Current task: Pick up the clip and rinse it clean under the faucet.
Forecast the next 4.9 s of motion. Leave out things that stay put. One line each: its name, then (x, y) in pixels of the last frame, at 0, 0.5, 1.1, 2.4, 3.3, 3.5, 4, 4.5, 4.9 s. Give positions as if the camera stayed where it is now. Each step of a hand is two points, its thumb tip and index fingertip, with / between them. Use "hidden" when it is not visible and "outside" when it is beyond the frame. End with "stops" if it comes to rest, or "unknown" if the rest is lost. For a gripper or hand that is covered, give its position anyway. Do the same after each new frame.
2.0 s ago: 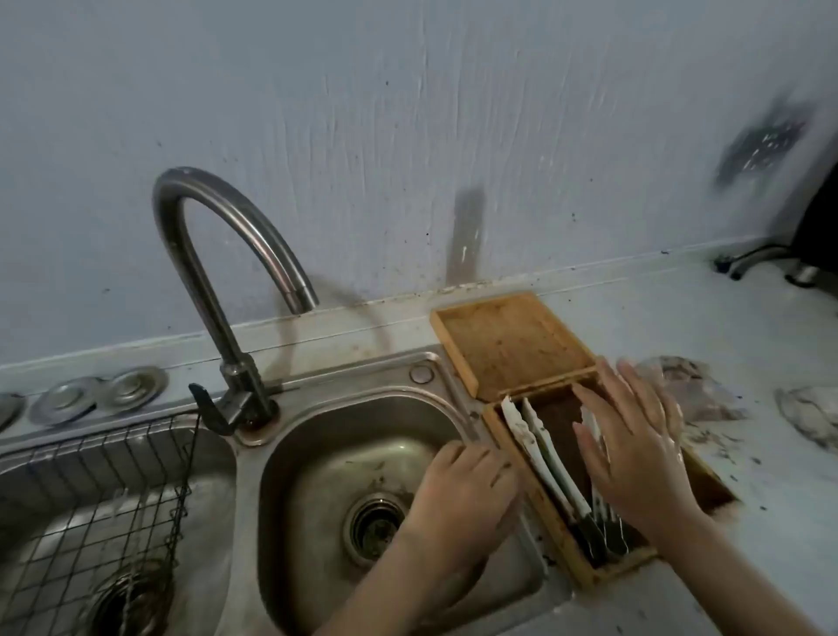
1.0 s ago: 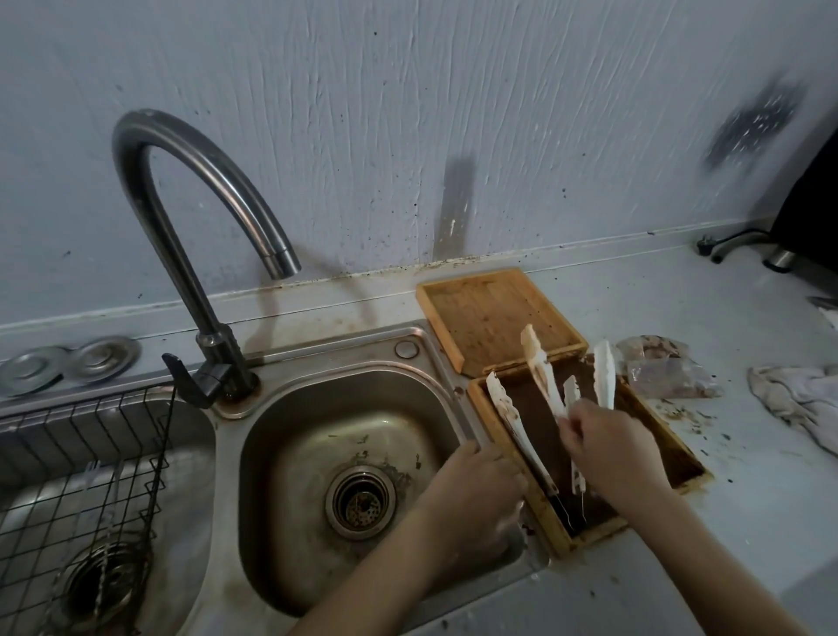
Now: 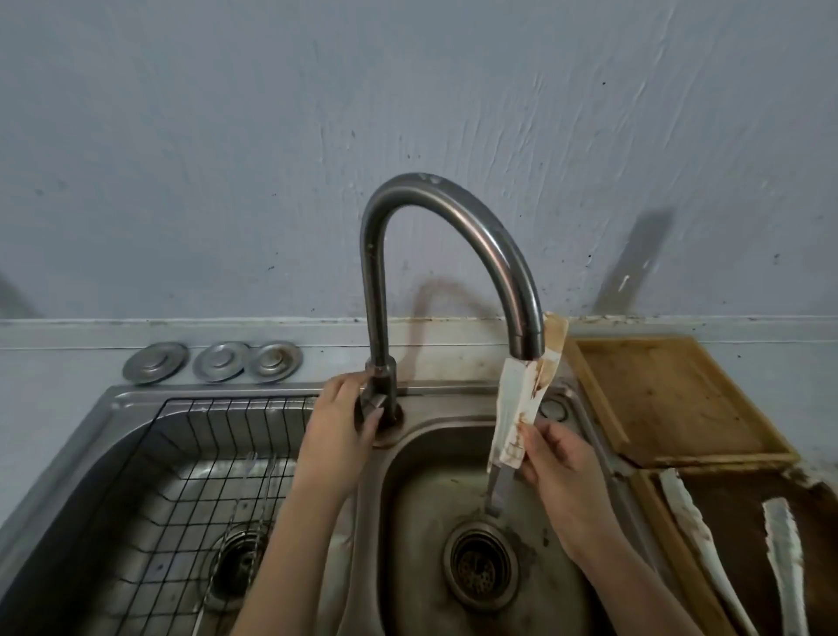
white tongs with metal hinge: (521, 409) (507, 414) (520, 403) (524, 403) (495, 412) (502, 423) (496, 422) (497, 427) (503, 407)
metal faucet lever: (369, 404) (367, 407) (366, 408) (376, 417) (355, 419) stops
left hand: (377, 408)/(372, 374) (352, 416)/(367, 405) (349, 427)/(359, 416) (390, 424)/(382, 400) (465, 450)/(488, 482) (468, 458)/(488, 494) (471, 463)/(487, 493) (474, 485)/(492, 507) (450, 472)/(468, 498)
right hand: (518, 427)/(503, 430) (509, 419)/(497, 420) (522, 418)/(509, 417) (517, 417)/(505, 418) (473, 438)/(466, 443) (473, 437)/(468, 450) (478, 441)/(462, 441) (478, 419)/(459, 444) (494, 427)/(482, 434)

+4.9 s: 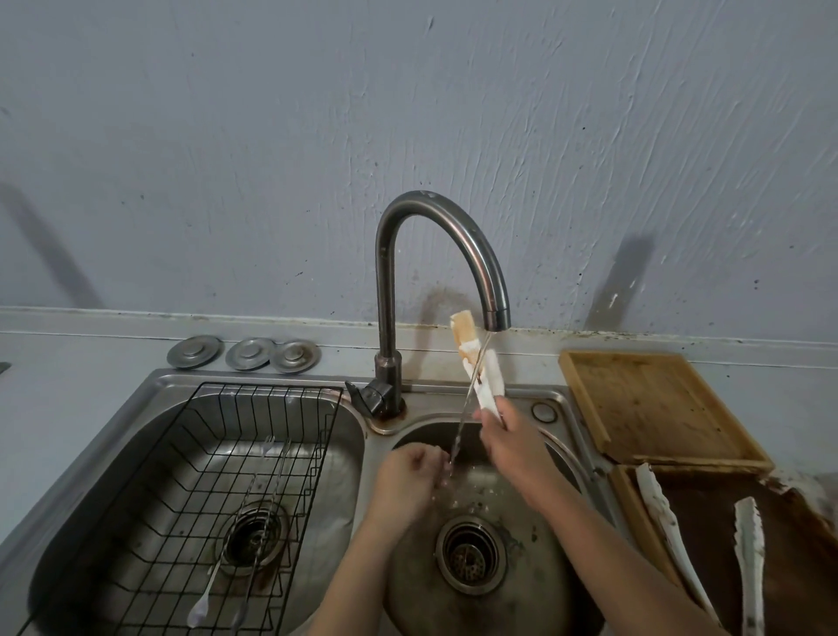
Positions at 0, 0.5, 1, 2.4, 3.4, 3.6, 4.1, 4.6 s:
white tongs with metal hinge: (486, 387) (477, 423) (475, 434) (495, 446) (500, 442) (505, 436) (509, 423) (511, 428)
left hand: (440, 446)/(454, 467) (473, 441)/(478, 434) (482, 446)/(485, 448) (453, 427)/(480, 445) (493, 444)/(473, 440) (438, 401)/(463, 425) (478, 417)/(487, 430) (490, 427)/(498, 440)
right hand: (480, 408)/(470, 414) (481, 432)/(484, 453) (491, 441)/(497, 467) (521, 451)/(537, 489) (535, 454)/(551, 484) (535, 450)/(549, 481) (512, 441)/(517, 442) (513, 445)/(515, 446)

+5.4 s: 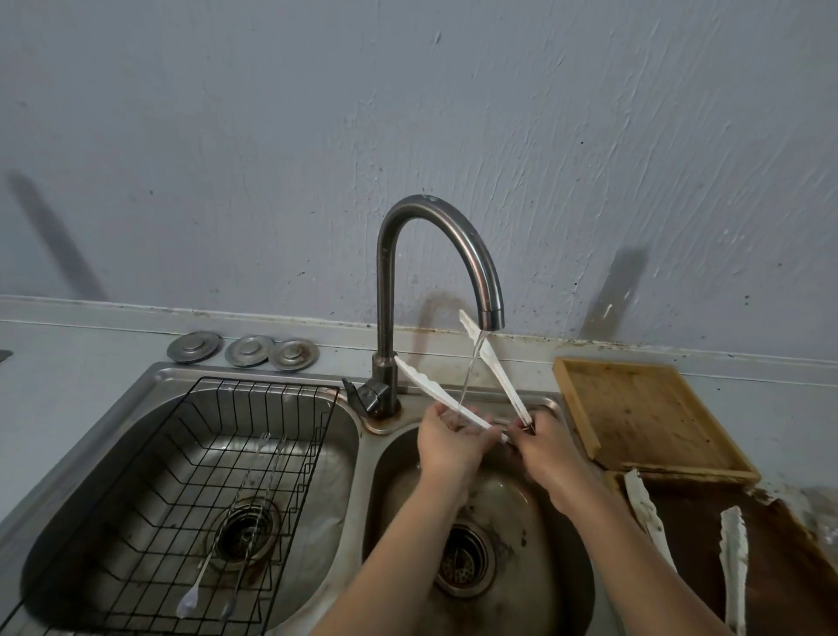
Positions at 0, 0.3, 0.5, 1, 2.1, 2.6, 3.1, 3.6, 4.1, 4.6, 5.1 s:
white tongs with metal hinge: (482, 397) (476, 399) (470, 397) (519, 436) (507, 445) (482, 433) (490, 424) (481, 422) (494, 431) (523, 454) (497, 439)
left hand: (499, 427)/(464, 404) (472, 413)/(457, 407) (493, 437)/(465, 420) (430, 422)/(438, 420) (490, 451)/(461, 419) (473, 443)/(446, 413) (472, 426)/(468, 395) (468, 424)/(458, 397) (433, 400)/(436, 388) (440, 434)/(456, 428) (437, 408)/(453, 405)
right hand: (507, 420)/(506, 428) (482, 418)/(485, 435) (483, 426)/(488, 433) (544, 468)/(546, 455) (528, 468)/(534, 469) (495, 460)/(508, 474) (478, 440)/(501, 469) (479, 446)/(504, 462) (497, 453)/(508, 455) (542, 478)/(557, 466) (521, 454)/(536, 450)

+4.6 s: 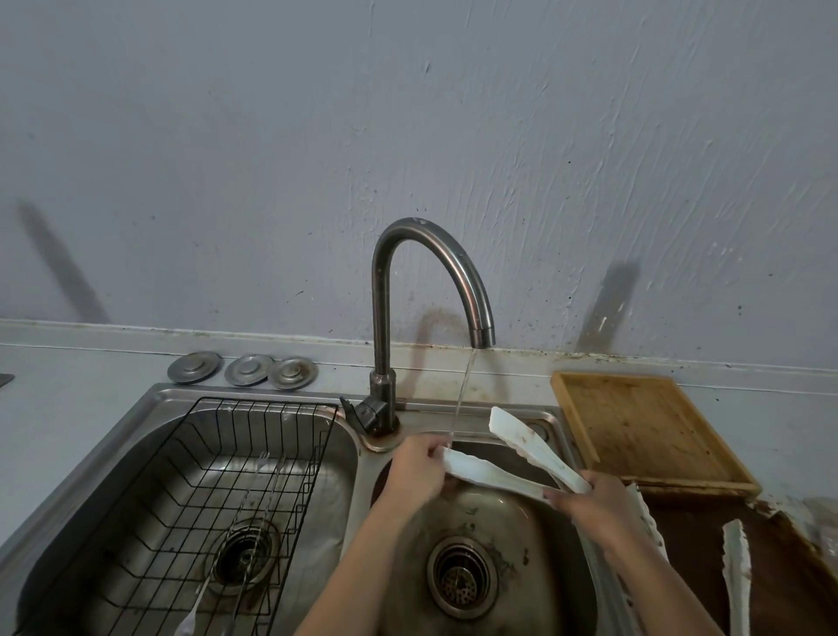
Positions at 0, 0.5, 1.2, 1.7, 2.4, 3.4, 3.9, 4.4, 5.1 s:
white tongs with metal hinge: (521, 469) (494, 454) (469, 453) (443, 432) (442, 442) (491, 454) stops
left hand: (438, 450)/(454, 444) (434, 424)/(449, 422) (410, 425)/(418, 427) (379, 427)/(382, 424) (403, 429)/(394, 422) (452, 436)/(456, 440) (411, 448)/(429, 440) (454, 464)/(452, 453) (468, 452)/(477, 416)
right hand: (541, 493)/(556, 481) (518, 470)/(534, 465) (480, 459)/(498, 448) (482, 415)/(509, 406) (482, 429)/(495, 459) (495, 487)/(505, 468) (502, 500)/(495, 445) (514, 498)/(499, 468) (515, 516)/(524, 514)

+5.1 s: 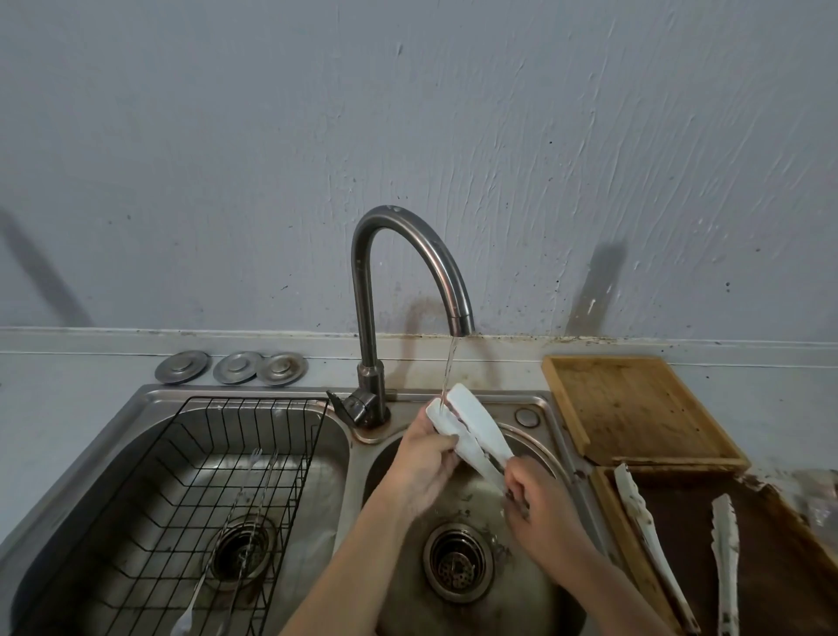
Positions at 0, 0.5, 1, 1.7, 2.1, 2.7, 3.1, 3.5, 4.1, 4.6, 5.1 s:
white tongs with metal hinge: (478, 442) (467, 453) (458, 445) (439, 439) (437, 434) (442, 426) (415, 432) (409, 436) (446, 443) (466, 414) (473, 502)
metal faucet lever: (344, 408) (344, 408) (344, 408) (344, 408) (344, 408) (344, 408) (344, 408) (339, 406) (349, 402) (352, 392) (351, 390)
left hand: (456, 440)/(464, 404) (449, 415)/(458, 420) (430, 385)/(443, 399) (420, 468)/(439, 473) (427, 468)/(447, 473) (415, 456)/(442, 457) (366, 437)/(378, 434) (352, 402)/(371, 416) (347, 403)/(337, 402) (349, 399)/(340, 391) (354, 401)/(340, 390)
right hand: (504, 502)/(512, 500) (485, 502)/(497, 498) (480, 492)/(495, 480) (441, 388)/(441, 372) (440, 376)/(437, 358) (413, 407)/(422, 408) (430, 412)/(432, 376) (421, 441)/(426, 462) (455, 422)/(422, 455) (478, 424)/(474, 436) (479, 507)/(489, 509)

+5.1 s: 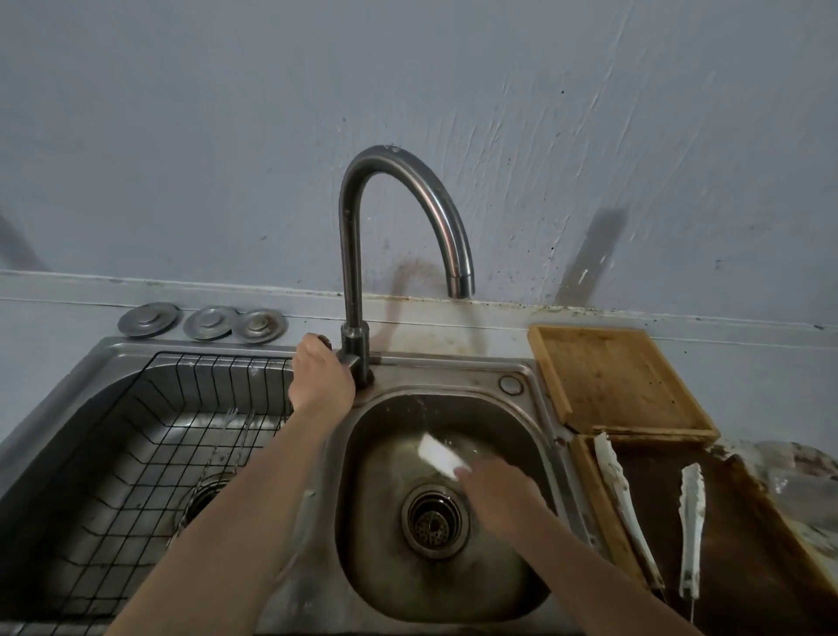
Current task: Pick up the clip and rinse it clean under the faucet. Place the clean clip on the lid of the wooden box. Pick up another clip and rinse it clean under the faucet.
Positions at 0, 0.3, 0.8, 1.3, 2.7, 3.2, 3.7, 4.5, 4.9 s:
white tongs with metal hinge: (456, 467) (449, 499) (559, 405) (630, 390) (602, 378) stops
white tongs with metal hinge: (661, 525) (661, 525) (661, 525) (661, 525) (681, 525) (700, 516) (537, 417) (480, 375) (479, 373)
metal faucet lever: (334, 351) (334, 352) (327, 364) (327, 364) (327, 364) (327, 364) (333, 347) (337, 364) (334, 368)
left hand: (336, 363)/(322, 351) (336, 361)/(323, 352) (426, 395)/(395, 385) (564, 412)/(583, 400) (552, 461)/(585, 418) (505, 421)/(524, 395) (362, 361)/(374, 330) (326, 366)/(331, 359) (321, 372)/(329, 363)
right hand: (461, 472)/(470, 473) (445, 475)/(466, 485) (556, 412)/(574, 408) (628, 405)/(651, 387) (638, 517)/(648, 542) (663, 504)/(666, 527) (554, 400)/(531, 410) (484, 371)/(468, 378) (482, 370)/(467, 377)

